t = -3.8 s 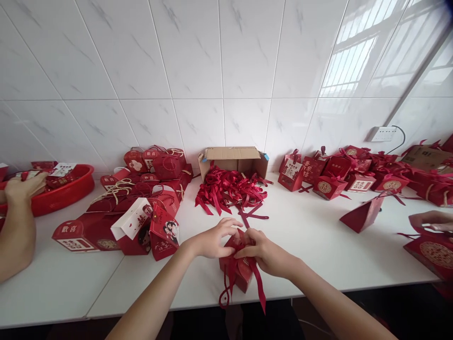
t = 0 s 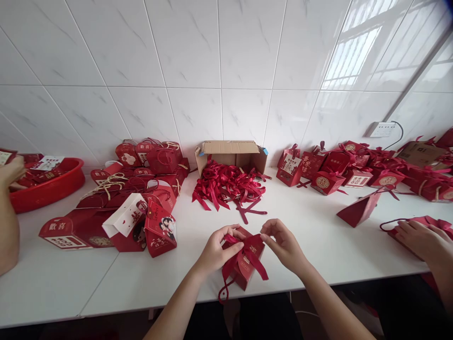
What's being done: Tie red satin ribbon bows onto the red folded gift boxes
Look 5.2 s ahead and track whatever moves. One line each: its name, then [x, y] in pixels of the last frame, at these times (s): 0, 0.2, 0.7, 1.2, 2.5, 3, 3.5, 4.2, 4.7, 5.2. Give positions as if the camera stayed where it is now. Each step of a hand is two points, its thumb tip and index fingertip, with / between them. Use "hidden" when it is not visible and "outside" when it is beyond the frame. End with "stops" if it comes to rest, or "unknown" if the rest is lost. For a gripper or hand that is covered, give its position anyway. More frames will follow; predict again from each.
red gift box with cord handle: [243, 260] [244, 260] [243, 262] [242, 264] [296, 217] [320, 192] [320, 192] [320, 192] hidden hidden
red satin ribbon: [246, 246] [246, 248] [245, 249] [244, 253] [295, 203] [331, 181] [331, 181] [331, 181] hidden hidden
red gift box with couple picture: [161, 230] [161, 230] [161, 230] [161, 230] [161, 230] [159, 229] [194, 236] [234, 258] [322, 196] [322, 196]
red and white cartoon gift box: [127, 223] [127, 223] [127, 223] [127, 223] [127, 223] [127, 223] [127, 223] [127, 223] [127, 223] [137, 223]
left hand: [244, 244]/[243, 240] [245, 245]/[243, 242] [243, 241]/[240, 242] [245, 245]/[241, 244] [202, 247]/[202, 243] [169, 240]/[123, 242] [186, 243]/[180, 234] [204, 258]/[205, 236] [173, 246]/[136, 242] [122, 232]/[117, 233]
right hand: [263, 234]/[264, 232] [262, 235]/[263, 236] [257, 239]/[261, 245] [259, 239]/[267, 249] [284, 242]/[309, 230] [291, 245]/[302, 237] [290, 244]/[297, 237] [242, 267]/[240, 241] [286, 243]/[299, 234] [284, 241]/[294, 233]

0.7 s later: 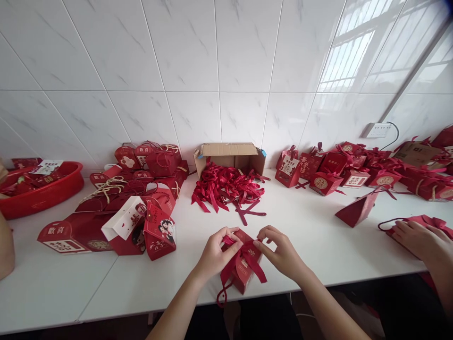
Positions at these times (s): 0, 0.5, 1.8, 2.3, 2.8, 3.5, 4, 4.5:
red gift box with cord handle: [242, 263] [242, 265] [295, 218] [319, 192] [319, 192] [319, 192] hidden hidden
red satin ribbon: [244, 250] [243, 254] [294, 204] [329, 182] [329, 182] [329, 182] hidden hidden
red gift box with couple picture: [160, 233] [160, 233] [160, 233] [159, 232] [193, 239] [233, 259] [321, 197] [321, 197]
red and white cartoon gift box: [126, 226] [126, 226] [126, 226] [126, 226] [126, 226] [126, 226] [126, 226] [137, 225]
left hand: [242, 243]/[240, 244] [244, 247]/[241, 245] [202, 249]/[201, 245] [169, 242]/[123, 245] [186, 246]/[179, 236] [204, 260]/[204, 238] [173, 248]/[136, 245] [122, 235]/[117, 237]
right hand: [257, 240]/[261, 247] [258, 241]/[267, 250] [283, 243]/[308, 231] [291, 247]/[302, 238] [289, 245]/[296, 238] [242, 269]/[240, 243] [286, 244]/[299, 235] [284, 243]/[294, 234]

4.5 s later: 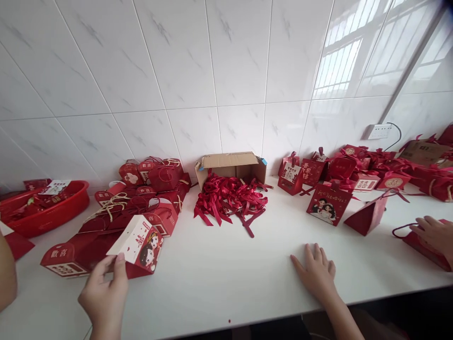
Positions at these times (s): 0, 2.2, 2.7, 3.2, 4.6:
red and white cartoon gift box: [138, 246] hidden hidden [222, 252] [222, 252]
dark red handle strap: hidden [262, 187] [263, 188] [249, 227] [254, 321]
right hand: [293, 257]/[303, 247] [264, 192]/[264, 192] [262, 187]/[262, 190] [264, 249]/[261, 245] [263, 320]/[253, 316]

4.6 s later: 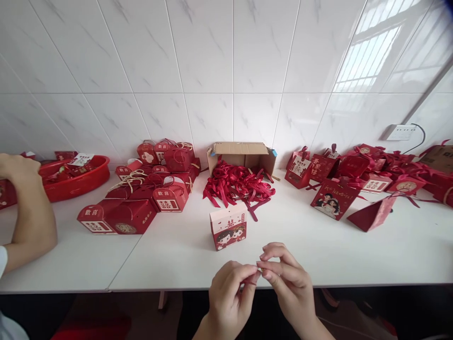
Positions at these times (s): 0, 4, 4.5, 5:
dark red handle strap: [256, 271] hidden [231, 284] [249, 293]
small gold fastener: [259, 270] [263, 297] [241, 282] [251, 294]
right hand: [264, 271]/[257, 265] [264, 302]/[260, 297] [243, 286]/[240, 282] [250, 300]/[251, 282]

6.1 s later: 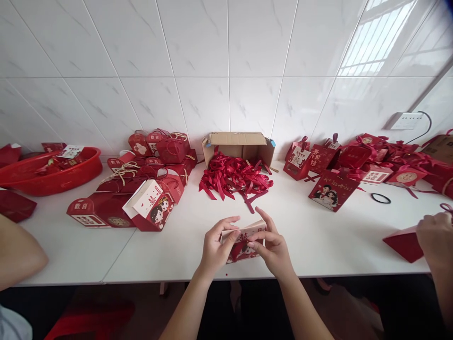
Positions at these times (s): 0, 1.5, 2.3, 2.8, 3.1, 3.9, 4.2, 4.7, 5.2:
red and white cartoon gift box: [244, 243] [244, 260] [242, 319] [246, 312] [245, 309] [239, 297] [239, 295] [240, 296] [246, 280]
dark red handle strap: [232, 234] [242, 260] hidden hidden hidden hidden hidden hidden [236, 308]
left hand: [237, 231]/[238, 232] [231, 260]/[221, 252] [226, 283]/[230, 278] [236, 291]/[240, 289] [231, 293]/[237, 295] [227, 303]/[239, 294] [227, 297]/[227, 272] [235, 303]/[224, 293] [238, 282]/[228, 267]
right hand: [249, 243]/[247, 242] [251, 244]/[261, 242] [248, 324]/[259, 300] [248, 311]/[260, 296] [247, 310]/[260, 295] [245, 293]/[256, 298] [244, 290]/[256, 296] [247, 295]/[257, 304] [248, 291]/[255, 266]

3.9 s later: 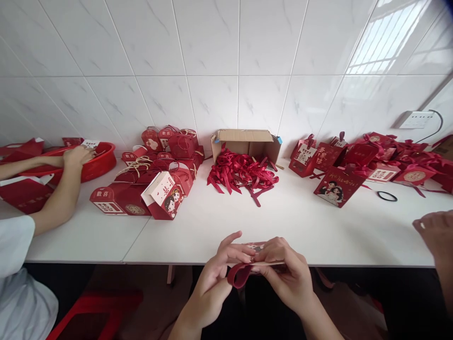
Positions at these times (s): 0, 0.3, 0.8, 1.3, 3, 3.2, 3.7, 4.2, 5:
red and white cartoon gift box: [255, 259] [254, 257] [257, 255] [262, 246] [322, 160] [324, 164] [331, 158] [327, 158] [327, 158]
red and white cartoon gift box: [163, 195] [163, 195] [163, 195] [163, 195] [163, 195] [163, 195] [163, 195] [160, 194] [232, 222]
dark red handle strap: [238, 275] [236, 272] [244, 275] [256, 246] [334, 141] [336, 145] [338, 137] [334, 142] [334, 142]
left hand: [240, 273]/[250, 265] [240, 268]/[239, 248] [247, 273]/[237, 265] [249, 256]/[240, 245] unknown
right hand: [256, 266]/[266, 269] [254, 264]/[266, 267] [258, 267]/[268, 273] [257, 267]/[263, 246] [317, 169]/[331, 171] [321, 174]/[336, 175] [325, 169]/[332, 169] [323, 187]/[326, 183] [246, 186]/[244, 179]

